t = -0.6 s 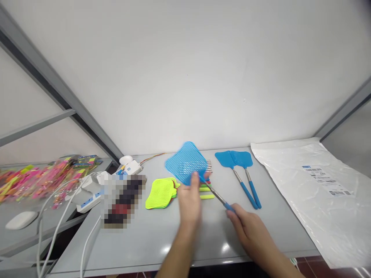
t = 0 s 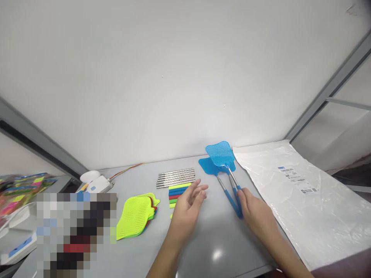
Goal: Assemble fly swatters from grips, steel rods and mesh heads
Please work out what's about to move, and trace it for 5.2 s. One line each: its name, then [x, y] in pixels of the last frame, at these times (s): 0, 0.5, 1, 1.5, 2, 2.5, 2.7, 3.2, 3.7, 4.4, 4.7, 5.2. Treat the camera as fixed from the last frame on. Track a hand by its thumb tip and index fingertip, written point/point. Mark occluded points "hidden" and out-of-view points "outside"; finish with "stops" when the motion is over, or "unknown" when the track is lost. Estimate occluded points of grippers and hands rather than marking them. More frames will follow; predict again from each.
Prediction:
blue fly swatter: [228, 171] [222, 174] [224, 176] [218, 180] stops
lime green grip: [172, 216] [172, 216] [172, 216] [172, 216] [172, 216] [179, 221] [181, 222] [162, 245] [175, 251] [174, 248] [174, 247] [171, 253]
telescopic steel rod: [176, 171] [176, 171] [176, 171] [176, 171] [171, 175] [176, 173] [176, 170] [194, 180] [190, 229] [180, 233] [184, 229] [188, 234]
left hand: [203, 191]/[202, 181] [172, 228]/[175, 220] [174, 226]/[177, 221] [163, 229]/[167, 222] [170, 235]/[173, 229] [174, 233]/[174, 227] [172, 232]/[176, 228] [170, 244]/[171, 231] [181, 249]/[186, 240] [182, 245]/[186, 241] [181, 244]/[185, 244] [179, 245]/[186, 245]
right hand: [237, 193]/[238, 203] [232, 188]/[233, 191] [233, 195]/[239, 186] [227, 209]/[234, 194] [168, 173]/[170, 174] [165, 174]/[169, 175] [166, 169]/[168, 170] [193, 162]/[192, 174] [201, 194]/[204, 230] [178, 215]/[185, 245] [171, 221]/[184, 241] [174, 228]/[182, 251]

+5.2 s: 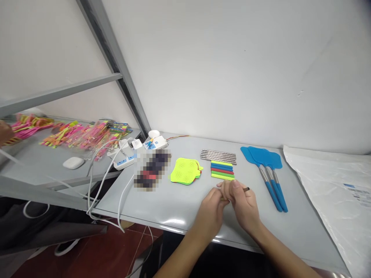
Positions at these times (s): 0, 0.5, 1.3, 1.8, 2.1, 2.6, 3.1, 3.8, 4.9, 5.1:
lime green grip: [222, 199] [212, 208] [163, 205] [152, 212] [182, 214] [229, 193] [228, 195] hidden hidden hidden
telescopic steel rod: [238, 193] [235, 200] [148, 185] [136, 183] [174, 182] [240, 180] [237, 184] [250, 191] [230, 183] [231, 186]
lime green mesh head: [185, 171] [185, 171] [185, 171] [184, 175] [206, 159] [241, 142] [250, 149] [270, 152] [244, 153] [248, 156]
left hand: [225, 198]/[231, 201] [189, 178]/[215, 190] [156, 190]/[169, 204] [147, 189]/[158, 200] [182, 190]/[186, 203] [238, 184]/[236, 199] [237, 186]/[234, 200] [244, 196]/[242, 213] [230, 188]/[231, 206] [230, 190]/[230, 208]
right hand: [231, 182]/[234, 201] [242, 187]/[241, 214] [164, 180]/[160, 177] [184, 187]/[177, 180] [208, 168]/[204, 162] [262, 148]/[258, 146] [269, 157]/[268, 152] [259, 170]/[254, 167] [235, 179]/[231, 176] [235, 179]/[231, 177]

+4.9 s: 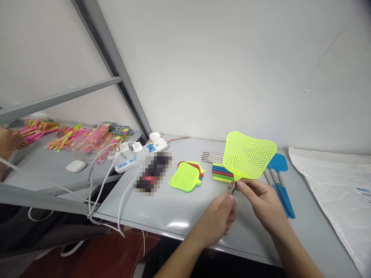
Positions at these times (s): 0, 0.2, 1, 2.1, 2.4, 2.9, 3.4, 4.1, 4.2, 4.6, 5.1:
lime green grip: hidden hidden [218, 231] hidden hidden hidden hidden [202, 192] [202, 190] [210, 190] [198, 189]
telescopic steel rod: [232, 189] [234, 192] [240, 178] [293, 159] [305, 158] [304, 159] [318, 156] [316, 168] [315, 171] [319, 175] [316, 173]
lime green mesh head: [248, 156] [250, 159] [262, 145] outside outside outside outside hidden hidden hidden hidden
left hand: [232, 194]/[233, 212] [232, 195]/[232, 214] [242, 185]/[241, 201] [246, 182]/[238, 195] [234, 188]/[224, 200] [228, 192]/[219, 203] [227, 193]/[217, 204] [200, 190]/[198, 198] [199, 185]/[199, 196] [204, 178]/[206, 191] [201, 186]/[201, 196]
right hand: [238, 184]/[233, 180] [237, 184]/[233, 181] [251, 166]/[245, 173] [273, 162]/[259, 168] [314, 151]/[295, 157] [288, 160]/[276, 165] [277, 166]/[269, 173] [298, 161]/[289, 172] [302, 158]/[300, 177] [294, 162]/[286, 185] [326, 151]/[308, 153]

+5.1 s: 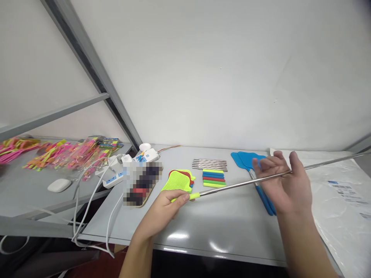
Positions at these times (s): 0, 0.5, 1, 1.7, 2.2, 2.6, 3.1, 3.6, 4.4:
lime green grip: [187, 198] [182, 199] [183, 195] [170, 199] [203, 205] [267, 200] [274, 193] [272, 198] [268, 191]
telescopic steel rod: [281, 174] [265, 181] [223, 186] [211, 193] [229, 198] [271, 181] [269, 170] [262, 174] [261, 173]
lime green mesh head: hidden [348, 162] [286, 174] [270, 181] [267, 185] [279, 154] [264, 146] [255, 155] [254, 157]
left hand: [189, 195]/[191, 205] [181, 195]/[182, 206] [183, 192]/[181, 205] [172, 195]/[172, 206] [211, 207]/[209, 216] [273, 208]/[273, 213] [249, 193]/[251, 201] unknown
right hand: [288, 154]/[275, 157] [270, 159]/[246, 159] [247, 166]/[226, 165] [256, 184]/[257, 185] [263, 185]/[263, 173] [278, 182]/[276, 184] [266, 168]/[265, 174] [262, 173]/[261, 171] [271, 189]/[266, 185]

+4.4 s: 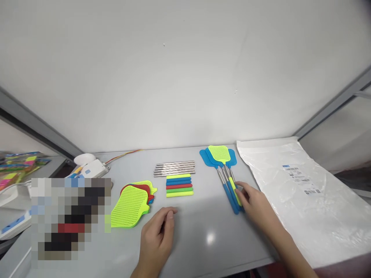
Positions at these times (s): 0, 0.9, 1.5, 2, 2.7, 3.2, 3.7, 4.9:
lime green grip: [235, 191] [236, 192] [236, 191] [235, 196] [227, 204] stops
lime green grip: [180, 194] [180, 194] [180, 194] [180, 194] [182, 198] [183, 197] [185, 205] [181, 214]
telescopic steel rod: [175, 163] [175, 163] [175, 163] [175, 163] [176, 165] [178, 148] [197, 191] [184, 193]
left hand: [173, 214]/[178, 214] [211, 224]/[211, 217] [242, 220]/[233, 202] [204, 212]/[208, 207] [174, 223]/[181, 206] [170, 218]/[176, 200] [172, 218]/[179, 210] [176, 220]/[183, 214]
right hand: [237, 189]/[233, 185] [235, 215]/[237, 193] [238, 211]/[235, 193] [231, 212]/[231, 195] [168, 165]/[171, 167] [174, 153]/[175, 150] [193, 196]/[197, 201] [170, 182]/[183, 209]

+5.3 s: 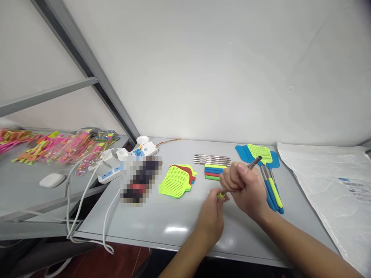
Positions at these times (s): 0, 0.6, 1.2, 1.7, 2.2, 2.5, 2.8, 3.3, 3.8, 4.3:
lime green grip: [220, 195] [220, 196] [218, 200] [202, 210] [206, 212] [210, 217] [221, 209] [227, 195] [225, 203] [186, 216]
telescopic steel rod: [243, 175] [234, 180] [227, 187] [217, 195] [223, 203] [232, 211] [236, 180] [246, 169] [239, 172] [185, 192]
left hand: [221, 196]/[226, 195] [220, 195]/[226, 197] [214, 200]/[222, 198] [176, 186]/[200, 191] [182, 184]/[202, 196] [186, 185]/[207, 200] [211, 195]/[225, 205] [217, 215]/[214, 225] [216, 223]/[205, 230] [183, 204]/[190, 214]
right hand: [236, 164]/[244, 187] [224, 172]/[232, 192] [231, 154]/[226, 176] [229, 160]/[222, 192] [232, 171]/[223, 203] [236, 190]/[229, 222] [243, 150]/[238, 172] [253, 144]/[252, 160] [245, 148]/[242, 164] [181, 173]/[176, 181]

